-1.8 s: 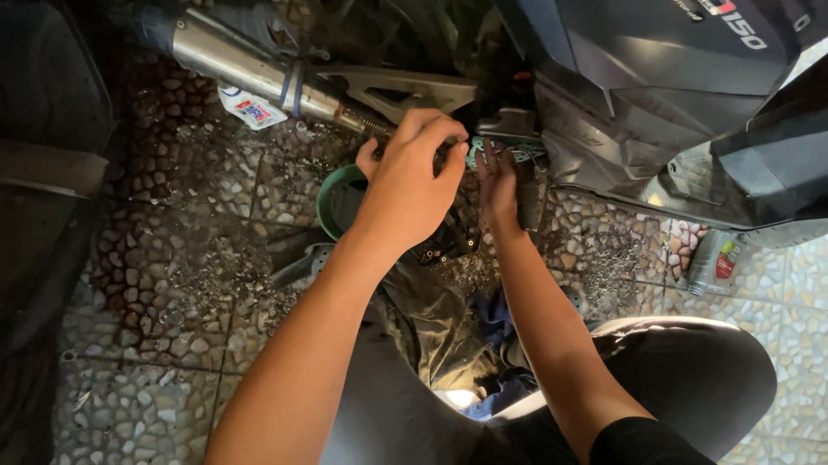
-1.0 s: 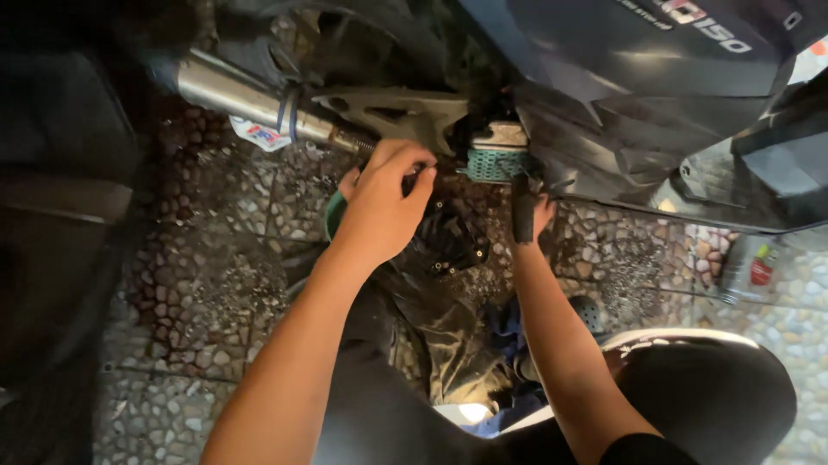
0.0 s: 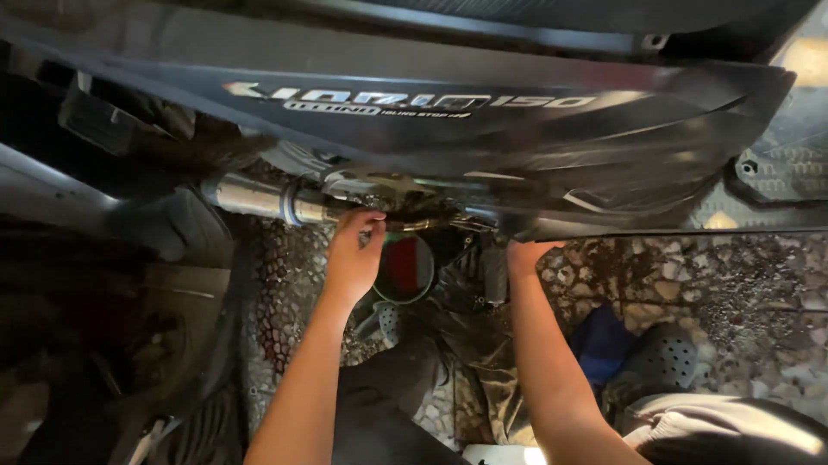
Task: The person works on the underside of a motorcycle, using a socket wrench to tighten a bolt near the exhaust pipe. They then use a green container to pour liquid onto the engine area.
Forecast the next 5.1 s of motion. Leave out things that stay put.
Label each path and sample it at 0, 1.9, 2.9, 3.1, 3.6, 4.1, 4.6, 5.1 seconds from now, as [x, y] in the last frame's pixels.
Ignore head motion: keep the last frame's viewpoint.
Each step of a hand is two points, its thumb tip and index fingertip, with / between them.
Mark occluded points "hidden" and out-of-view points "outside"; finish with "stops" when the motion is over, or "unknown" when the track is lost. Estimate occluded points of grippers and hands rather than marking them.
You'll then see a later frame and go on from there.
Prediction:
small green-handled tool: [366, 234] [351, 237] [354, 239] [357, 240] [356, 243] stops
left hand: [381, 224]/[379, 215] [363, 230]/[363, 223] [369, 232]/[368, 225] stops
right hand: [540, 220]/[559, 203] [515, 226]/[532, 202] [498, 215]/[495, 210] [491, 203]/[481, 187] [507, 198]/[481, 182] [510, 212]/[533, 198] [535, 221]/[536, 202] [514, 219]/[518, 216]

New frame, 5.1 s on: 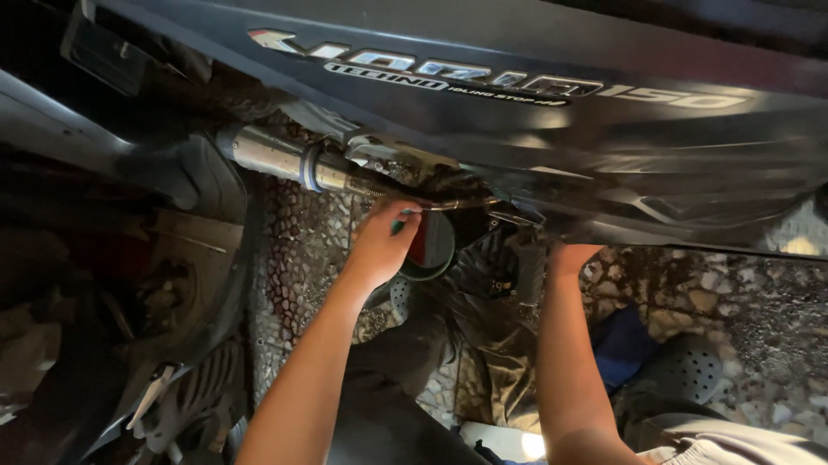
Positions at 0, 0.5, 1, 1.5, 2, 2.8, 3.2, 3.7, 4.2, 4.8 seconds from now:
right hand: [581, 212]/[585, 209] [562, 212]/[582, 198] [568, 207]/[587, 197] [570, 212]/[581, 199] [574, 202]/[537, 180] [592, 229]/[595, 210] [600, 230]/[600, 214] [598, 224]/[598, 205] [614, 239]/[619, 221] [626, 304]/[636, 284]

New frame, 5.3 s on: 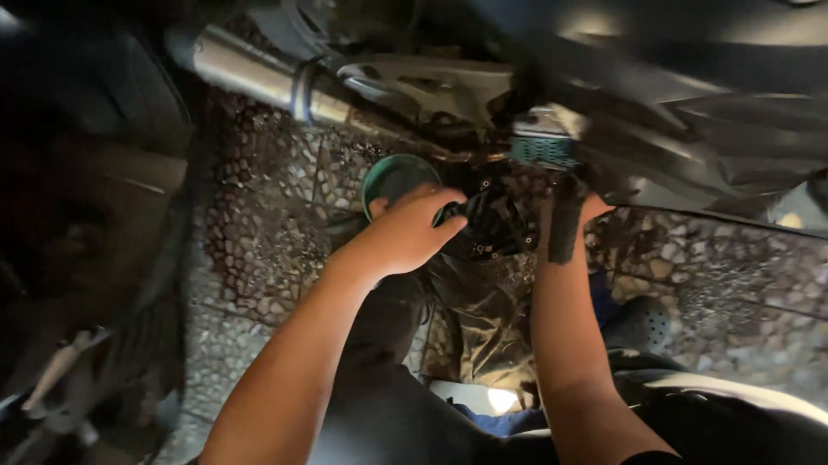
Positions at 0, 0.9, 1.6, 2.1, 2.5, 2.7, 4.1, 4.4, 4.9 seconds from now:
left hand: [462, 223]/[462, 198] [416, 213]/[420, 173] [398, 220]/[390, 179] [414, 309]/[418, 262] [418, 316]/[425, 266] [413, 315]/[420, 264] [419, 313]/[425, 264] [418, 309]/[426, 263] [422, 304]/[428, 259]
right hand: [596, 167]/[604, 158] [624, 197]/[611, 204] [557, 202]/[556, 198] [595, 184]/[599, 178] [580, 178]/[601, 175] [593, 178]/[600, 168] [582, 185]/[600, 181] [570, 187]/[589, 181] [542, 216]/[560, 207]

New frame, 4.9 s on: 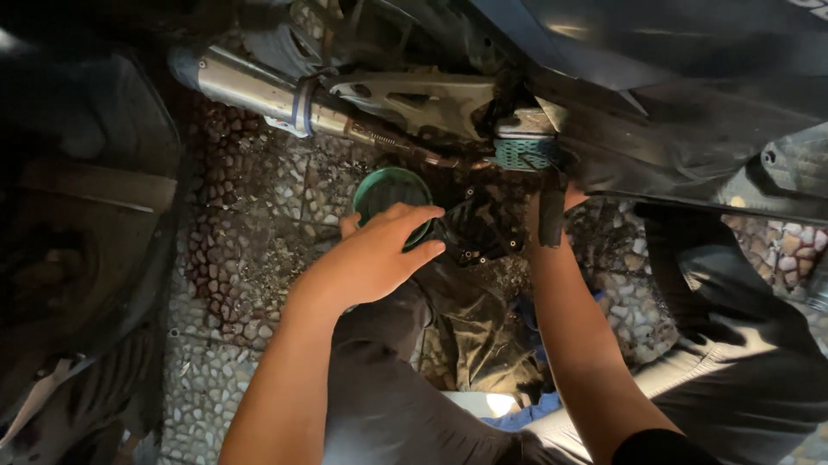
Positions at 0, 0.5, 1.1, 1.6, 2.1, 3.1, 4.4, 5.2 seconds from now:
right hand: [525, 191]/[540, 182] [537, 180]/[551, 169] [549, 169]/[563, 157] [563, 159]/[535, 147] [558, 175]/[552, 168] [572, 165]/[548, 176] [573, 172]/[556, 176] [574, 173]/[544, 164]

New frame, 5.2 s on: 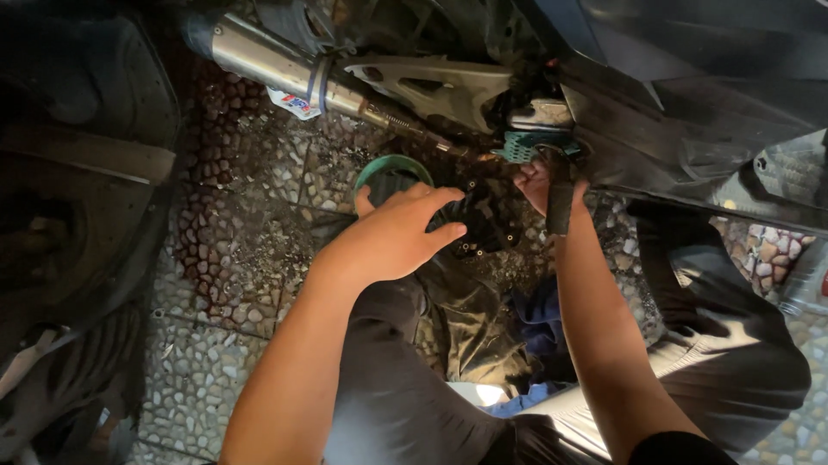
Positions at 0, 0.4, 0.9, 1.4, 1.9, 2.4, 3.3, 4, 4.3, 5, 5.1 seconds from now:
right hand: [581, 169]/[552, 159] [570, 167]/[555, 164] [581, 165]/[568, 156] [584, 150]/[568, 149] [581, 154]/[564, 153] [587, 146]/[568, 152] [578, 155]/[556, 149] [582, 157]/[558, 153] [579, 154]/[554, 155] [574, 159]/[542, 164] [571, 165]/[538, 170]

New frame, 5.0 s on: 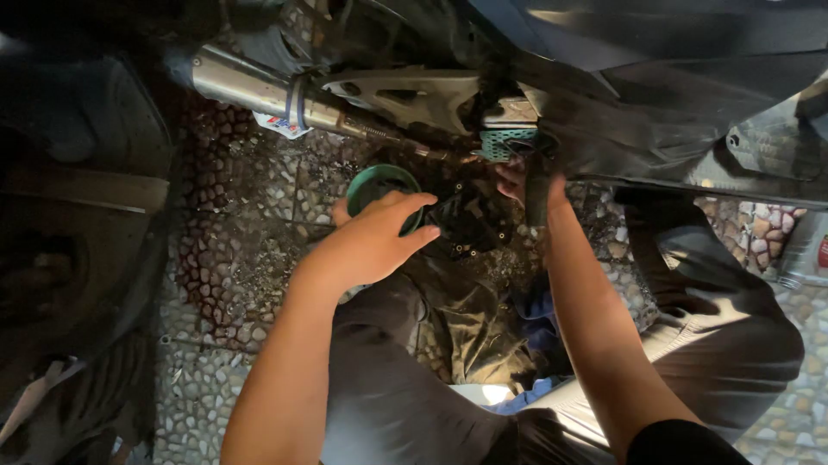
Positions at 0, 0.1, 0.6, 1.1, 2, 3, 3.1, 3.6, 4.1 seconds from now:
right hand: [555, 147]/[524, 154] [554, 153]/[522, 161] [556, 152]/[556, 148] [557, 141]/[532, 154] [552, 151]/[537, 149] [558, 163]/[545, 157] [554, 157]/[539, 157] [554, 155]/[538, 144] [561, 159]/[541, 147]

